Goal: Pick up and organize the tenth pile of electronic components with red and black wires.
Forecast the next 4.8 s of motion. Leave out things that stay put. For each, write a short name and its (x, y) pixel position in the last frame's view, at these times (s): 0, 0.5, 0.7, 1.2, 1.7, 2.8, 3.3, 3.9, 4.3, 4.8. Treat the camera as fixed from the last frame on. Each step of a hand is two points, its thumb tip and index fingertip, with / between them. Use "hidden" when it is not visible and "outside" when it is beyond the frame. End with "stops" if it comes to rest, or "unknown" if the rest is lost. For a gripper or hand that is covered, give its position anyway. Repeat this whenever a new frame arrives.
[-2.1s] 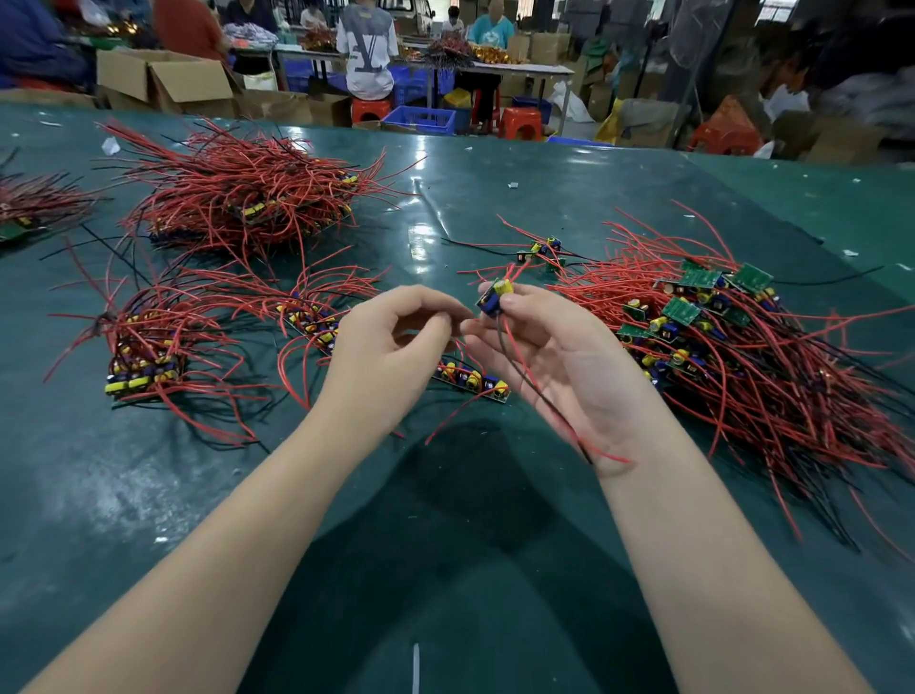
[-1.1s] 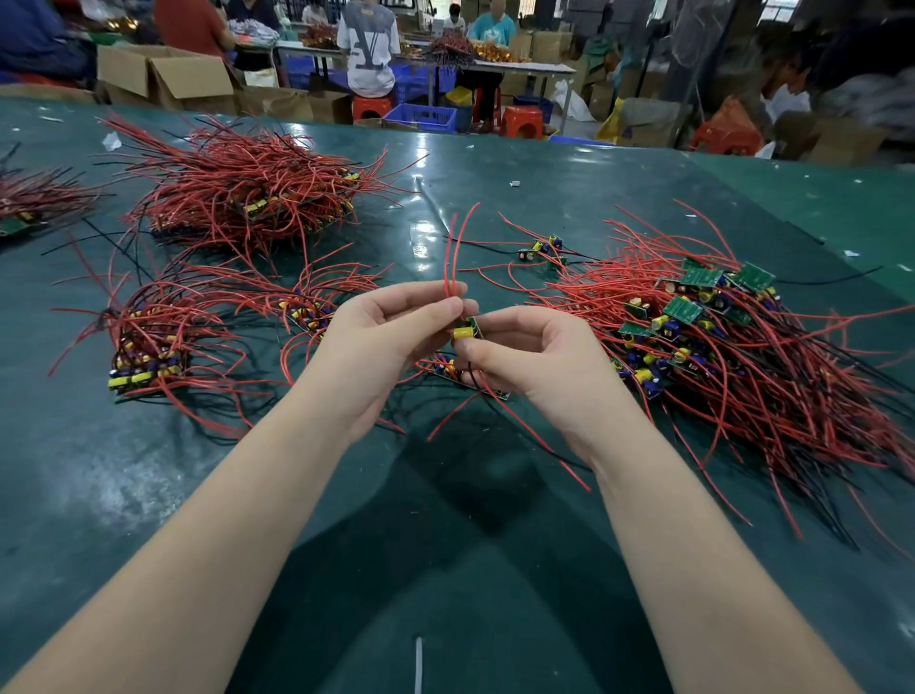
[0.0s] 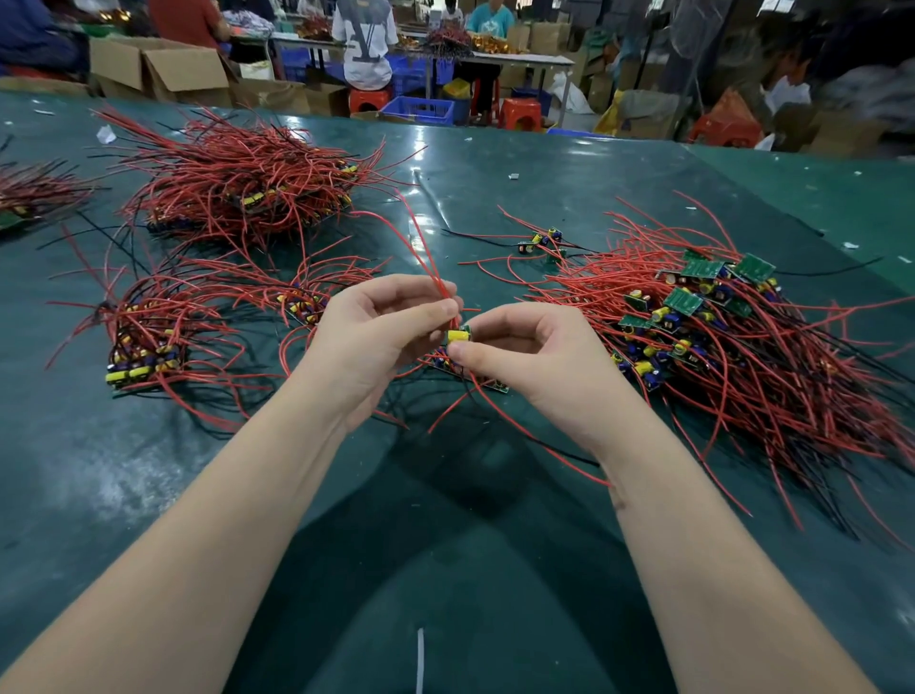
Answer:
small circuit board with red and black wires: (456, 338) (457, 335) (455, 339) (455, 360) (459, 365) (471, 378) (465, 382) (465, 389) (463, 386) (467, 381)
left hand: (452, 310)/(454, 290) (439, 290)/(448, 270) (442, 301)/(447, 283) (434, 296)/(450, 281) (429, 288)/(456, 281) (409, 280)/(413, 256) (390, 270)/(401, 254) (383, 265)/(406, 256) (373, 264)/(390, 259) (367, 259)/(384, 266)
right hand: (448, 356)/(452, 342) (447, 350)/(451, 333) (447, 358)/(451, 339) (448, 377)/(453, 364) (453, 383)/(457, 363) (476, 394)/(466, 382) (469, 398)/(465, 387) (469, 406)/(464, 396) (464, 405)/(460, 394) (469, 397)/(463, 390)

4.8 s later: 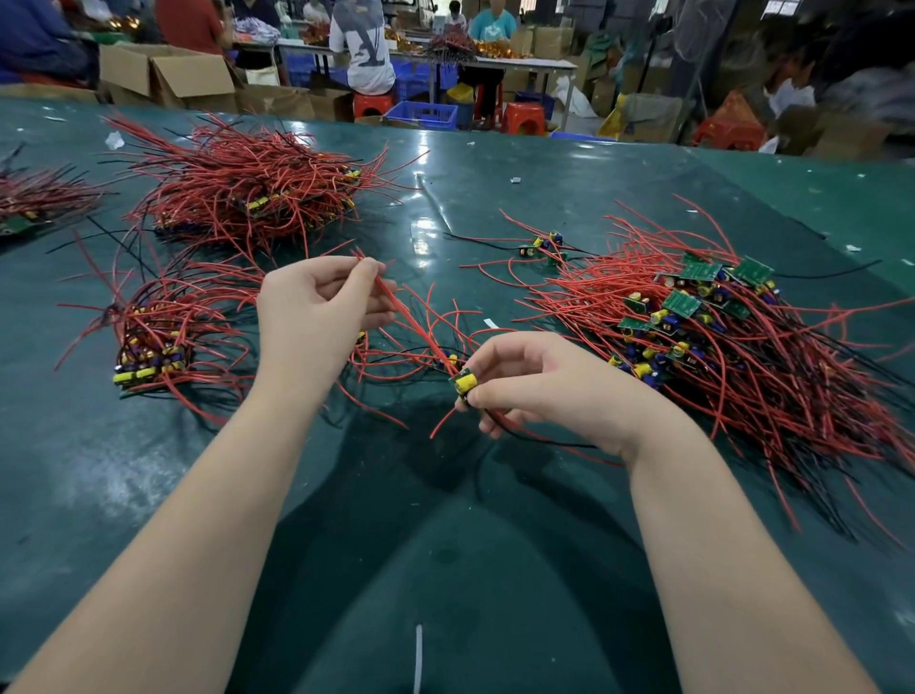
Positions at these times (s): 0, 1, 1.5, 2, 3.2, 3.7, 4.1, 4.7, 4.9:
small circuit board with red and black wires: (466, 384) (479, 383) (480, 369) (476, 364) (469, 363) (476, 357) (484, 354) (481, 360) (480, 362)
left hand: (369, 264)/(385, 270) (363, 267)/(385, 274) (366, 260)/(382, 264) (416, 277)/(431, 276) (394, 274)/(417, 278) (387, 265)/(410, 270) (356, 237)/(379, 246) (346, 274)/(369, 266) (347, 274)/(371, 271)
right hand: (468, 399)/(462, 392) (481, 396)/(473, 391) (482, 381)/(477, 372) (479, 376)/(471, 373) (467, 375)/(461, 370) (477, 367)/(464, 364) (482, 364)/(474, 360) (479, 369)/(471, 363) (479, 371)/(471, 365)

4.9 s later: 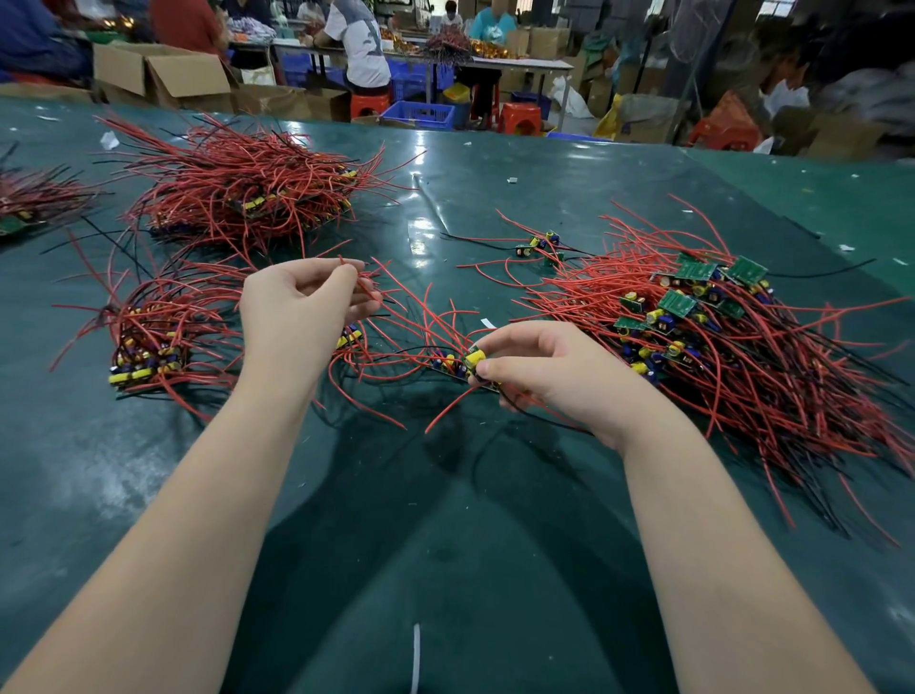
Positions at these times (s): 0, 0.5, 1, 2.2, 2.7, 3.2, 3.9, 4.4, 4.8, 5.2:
small circuit board with red and black wires: (476, 361) (471, 368) (518, 286) (477, 292) (474, 298) (478, 296) (467, 291) (461, 293) (464, 291) (455, 297)
left hand: (343, 273)/(367, 270) (343, 280)/(366, 283) (433, 301)/(444, 291) unknown
right hand: (475, 370)/(467, 363) (469, 376)/(462, 365) (512, 296)/(520, 290) (472, 304)/(478, 294) (464, 308)/(464, 301) (468, 305)/(471, 299) (453, 312)/(472, 285) (448, 313)/(464, 287) (453, 304)/(460, 297) (444, 312)/(457, 292)

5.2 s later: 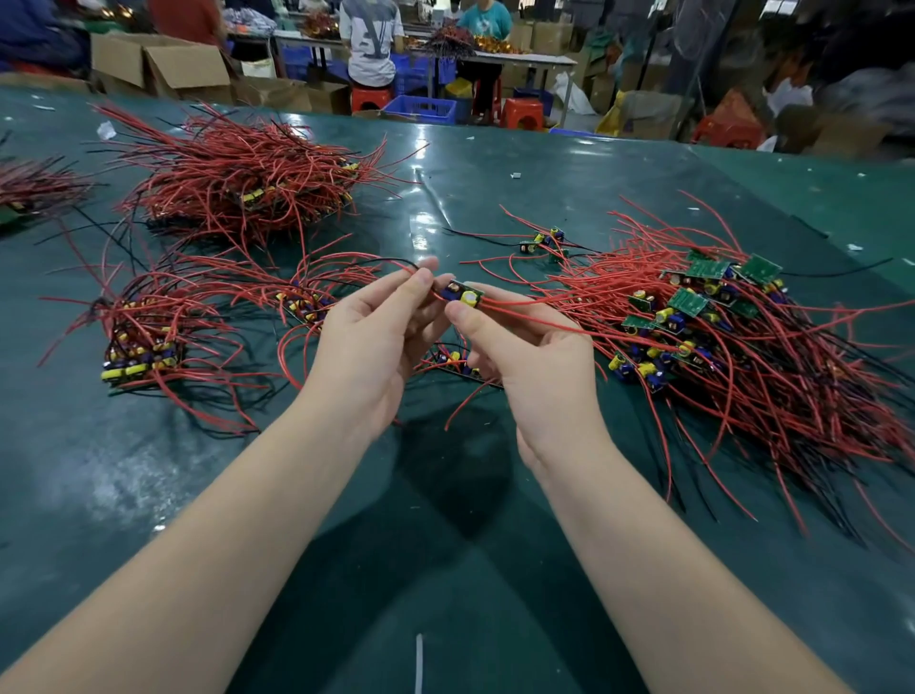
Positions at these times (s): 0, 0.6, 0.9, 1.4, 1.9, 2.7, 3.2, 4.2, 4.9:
small circuit board with red and black wires: (462, 293) (481, 292) (473, 297) (495, 294) (495, 290) (513, 286) (516, 287) (503, 289) (513, 285)
left hand: (427, 275)/(442, 263) (412, 264)/(428, 260) (412, 276)/(426, 268) (408, 266)/(423, 249) (406, 260)/(415, 249) (384, 239)/(390, 225) (374, 238)/(370, 226) (347, 222)/(349, 222) (360, 244)/(358, 244)
right hand: (451, 309)/(465, 288) (466, 301)/(473, 297) (461, 307)/(468, 303) (487, 299)/(489, 303) (490, 295)/(487, 295) (507, 289)/(509, 294) (510, 290)/(511, 295) (500, 294)/(501, 294) (510, 291)/(512, 294)

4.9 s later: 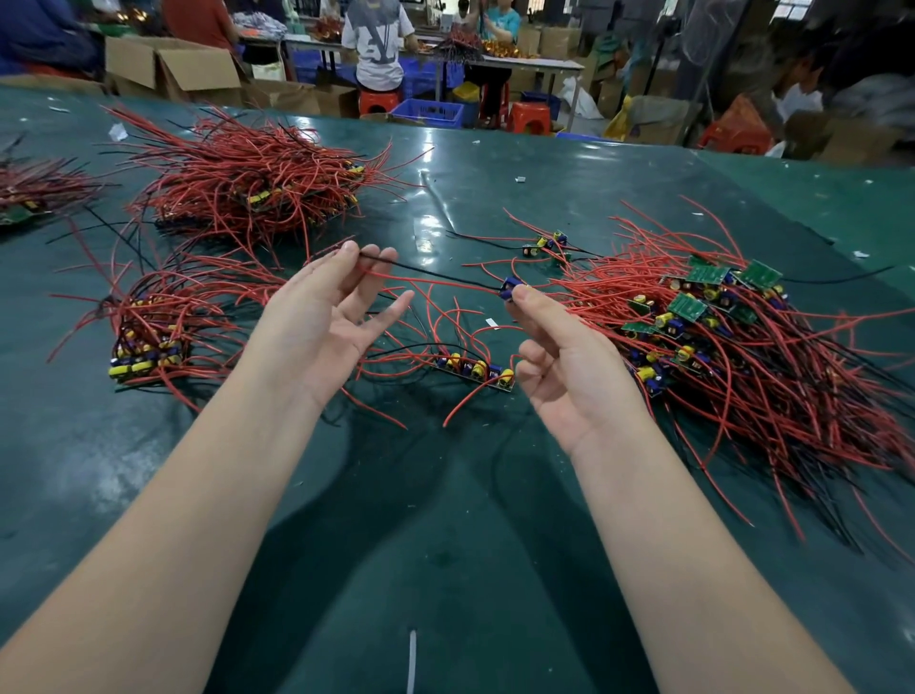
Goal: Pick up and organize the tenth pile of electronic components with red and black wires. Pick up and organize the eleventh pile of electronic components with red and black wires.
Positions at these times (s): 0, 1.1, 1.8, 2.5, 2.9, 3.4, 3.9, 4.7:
small circuit board with red and black wires: (512, 289) (519, 294) (535, 284) (554, 263) (628, 230) (700, 297) hidden hidden
small circuit board with red and black wires: (505, 379) (505, 379) (505, 379) (505, 379) (505, 379) (505, 379) (505, 379) (501, 350)
left hand: (361, 247)/(358, 247) (358, 235)/(370, 243) (376, 262)/(391, 259) (340, 229)/(378, 238) (338, 253)/(375, 249) (356, 260)/(380, 252) (370, 269)/(394, 263) (456, 391)/(477, 314)
right hand: (508, 294)/(510, 297) (512, 297)/(516, 296) (526, 289)/(535, 287) (545, 269)/(553, 262) (614, 234)/(610, 203) (688, 296)/(680, 288) (602, 297)/(584, 290) (498, 363)/(491, 345)

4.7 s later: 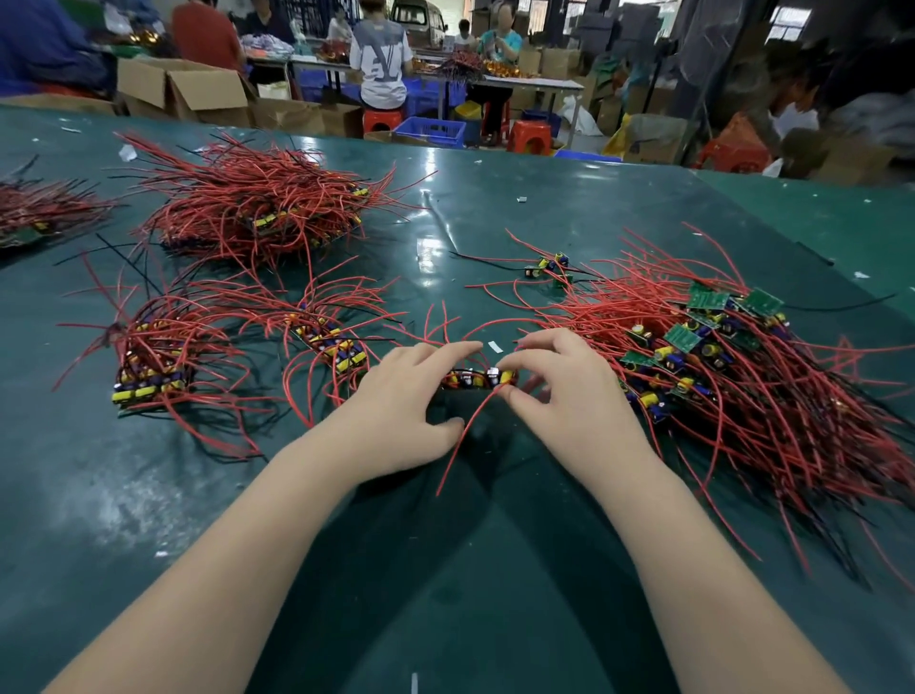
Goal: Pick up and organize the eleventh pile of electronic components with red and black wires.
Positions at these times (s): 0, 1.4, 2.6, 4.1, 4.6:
strip of wired circuit boards: (469, 378) (473, 355) (482, 396) stops
small circuit board with red and black wires: (505, 376) (515, 352) (553, 325) (519, 351) (530, 366)
left hand: (459, 416)/(480, 339) (450, 364)/(477, 337) (446, 311)/(462, 342) (479, 351)/(509, 385) (491, 372)/(511, 403)
right hand: (501, 389)/(494, 370) (514, 349)/(506, 356) (553, 316)/(546, 313) (579, 307)/(579, 305) (562, 317)/(551, 322)

